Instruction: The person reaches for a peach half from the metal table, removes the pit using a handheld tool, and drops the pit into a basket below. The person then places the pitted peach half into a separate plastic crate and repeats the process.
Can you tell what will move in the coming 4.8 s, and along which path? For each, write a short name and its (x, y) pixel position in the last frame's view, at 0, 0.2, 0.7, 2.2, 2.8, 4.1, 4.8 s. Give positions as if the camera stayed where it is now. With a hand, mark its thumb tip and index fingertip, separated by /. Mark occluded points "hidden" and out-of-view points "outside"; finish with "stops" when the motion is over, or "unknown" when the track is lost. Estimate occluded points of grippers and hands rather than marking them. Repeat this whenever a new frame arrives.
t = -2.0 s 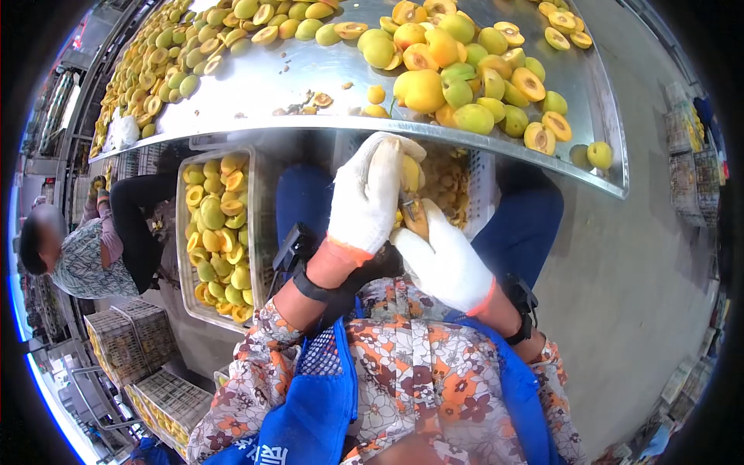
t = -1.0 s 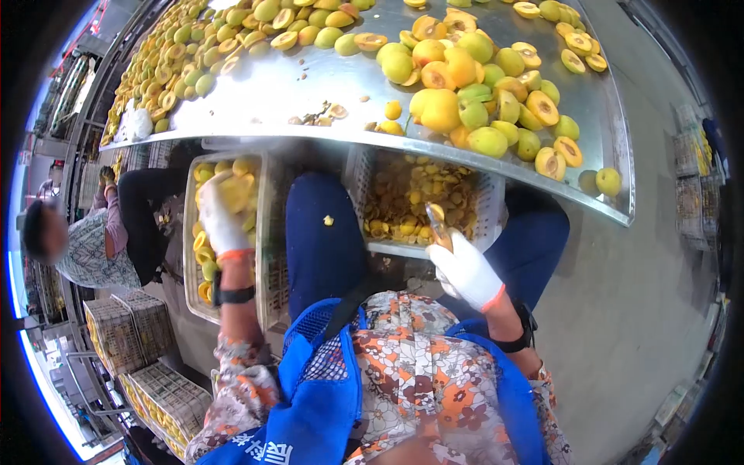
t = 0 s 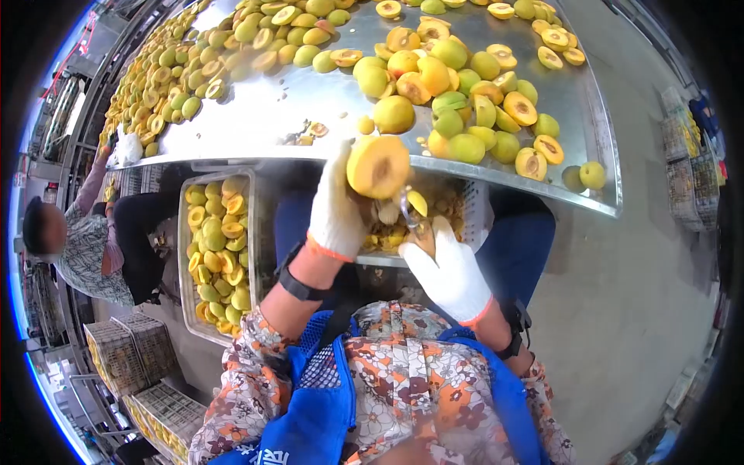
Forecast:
wooden-handled pitting tool: (418, 227) (405, 226) (408, 238) (417, 248) (413, 247) (406, 258) (354, 271)
large yellow-orange peach half: (378, 167) (381, 190) (384, 215) (395, 224) (395, 219) (395, 220) (349, 240)
left hand: (339, 143)/(384, 145) (341, 165)/(381, 161) (351, 192)/(381, 185) (366, 191)/(400, 193) (362, 176)/(403, 186) (404, 216)/(403, 206) (352, 240)/(373, 223)
right hand: (406, 252)/(424, 228) (395, 253)/(413, 224) (393, 263)/(412, 233) (400, 283)/(413, 257) (396, 274)/(404, 260) (403, 275)/(404, 285) (366, 277)/(359, 295)

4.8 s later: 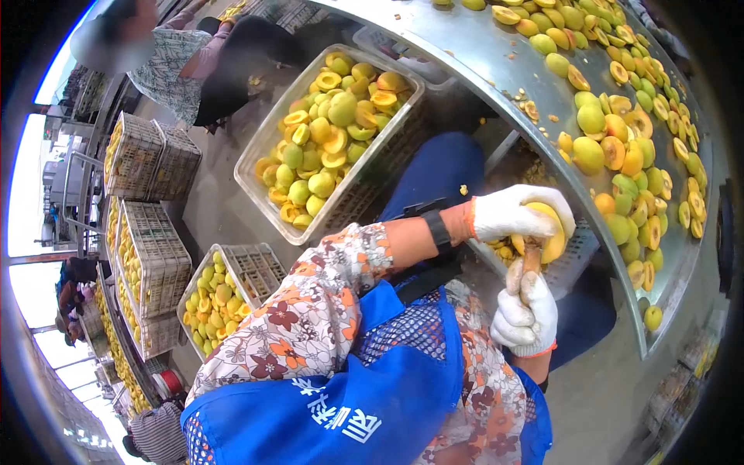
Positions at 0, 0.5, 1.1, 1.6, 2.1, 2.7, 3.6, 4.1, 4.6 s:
wooden-handled pitting tool: (531, 258) (503, 229) (539, 256) (540, 268) (585, 263) (577, 268) (559, 272) (577, 264) (565, 277)
large yellow-orange peach half: (544, 230) (515, 200) (316, 160) hidden hidden hidden hidden hidden hidden
large yellow peach half: (587, 155) (587, 155) (587, 155) (592, 160) (579, 192) (568, 231) (553, 244) (568, 232) (563, 230)
peach pit with yellow flesh: hidden hidden hidden hidden (598, 199) (583, 241) hidden hidden hidden
left hand: (554, 235)/(564, 233) (502, 165)/(521, 172) (324, 156)/(315, 148) (594, 173)/(606, 149) (591, 159)/(598, 179) (586, 199)/(592, 210) (591, 228)/(582, 232) (601, 209)/(599, 229) (585, 234)/(592, 230)
right hand: (534, 270)/(521, 281) (498, 252)/(489, 265) (524, 272)/(524, 279) (528, 280)/(524, 282) (569, 271)/(577, 266) (562, 276)/(578, 271) (549, 285)/(562, 281) (562, 278)/(554, 274) (553, 281)/(546, 280)

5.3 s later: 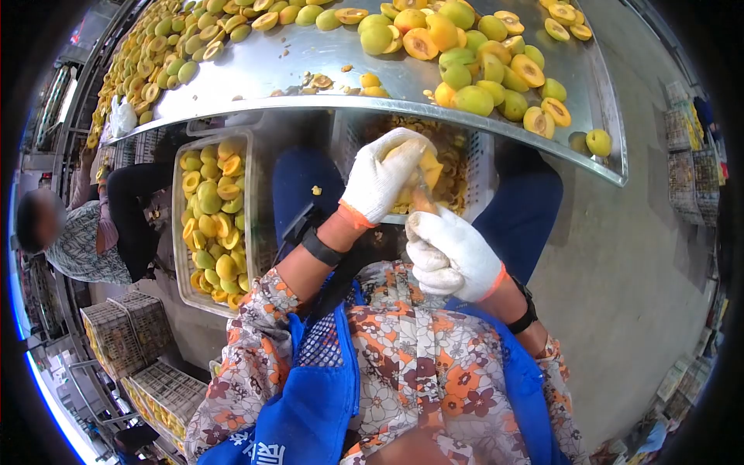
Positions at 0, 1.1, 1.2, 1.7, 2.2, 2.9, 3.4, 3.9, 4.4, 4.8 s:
wooden-handled pitting tool: (420, 198) (407, 198) (403, 198) (400, 194) (396, 202) (402, 198) (397, 205) (432, 184) (441, 180) (447, 177)
large yellow peach half: (418, 165) (416, 170) (416, 176) (409, 165) (409, 179) (407, 164) (402, 164) (396, 170) (398, 186) (328, 185)
peach pit with yellow flesh: hidden hidden hidden hidden hidden hidden (375, 182) (431, 159) (430, 159) (439, 157)
left hand: (419, 146)/(434, 159) (412, 147)/(425, 159) (411, 148)/(426, 164) (397, 139)/(414, 145) (396, 153)/(422, 159) (383, 136)/(405, 139) (372, 126)/(417, 140) (373, 133)/(401, 138) (389, 156)/(400, 157) (308, 162)/(323, 160)
right hand: (416, 221)/(422, 236) (405, 217)/(410, 236) (404, 217)/(409, 237) (400, 214)/(401, 230) (398, 222)/(398, 241) (404, 221)/(407, 239) (396, 231)/(405, 247) (422, 203)/(431, 192) (435, 197)/(450, 180) (440, 194)/(455, 179)

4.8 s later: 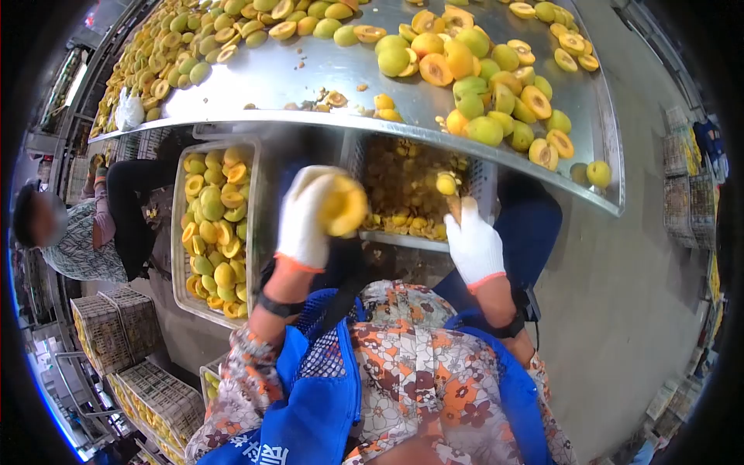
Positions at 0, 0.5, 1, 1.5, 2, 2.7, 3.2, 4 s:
wooden-handled pitting tool: (453, 203) (423, 210) (457, 213) (480, 204) (451, 208) (448, 222) (448, 220) (449, 229)
green-skinned peach half: (470, 105) (470, 105) (470, 105) (436, 131) (433, 167) (443, 178) (444, 178) (441, 195)
peach pit with yellow flesh: (446, 184) (413, 187) hidden hidden hidden hidden hidden hidden
left hand: (323, 182)/(337, 180) (318, 191)/(309, 158) (461, 143)/(474, 124) (448, 128)/(448, 114) (423, 151)/(431, 142) (438, 157)/(446, 169) (439, 155)/(447, 167) (439, 181)/(445, 185)
right hand: (446, 219)/(461, 205) (420, 226)/(434, 213) (453, 226)/(464, 215) (465, 226)/(477, 208) (437, 237)/(451, 210) (431, 259)/(433, 235) (429, 254)/(430, 238) (441, 252)/(434, 258)

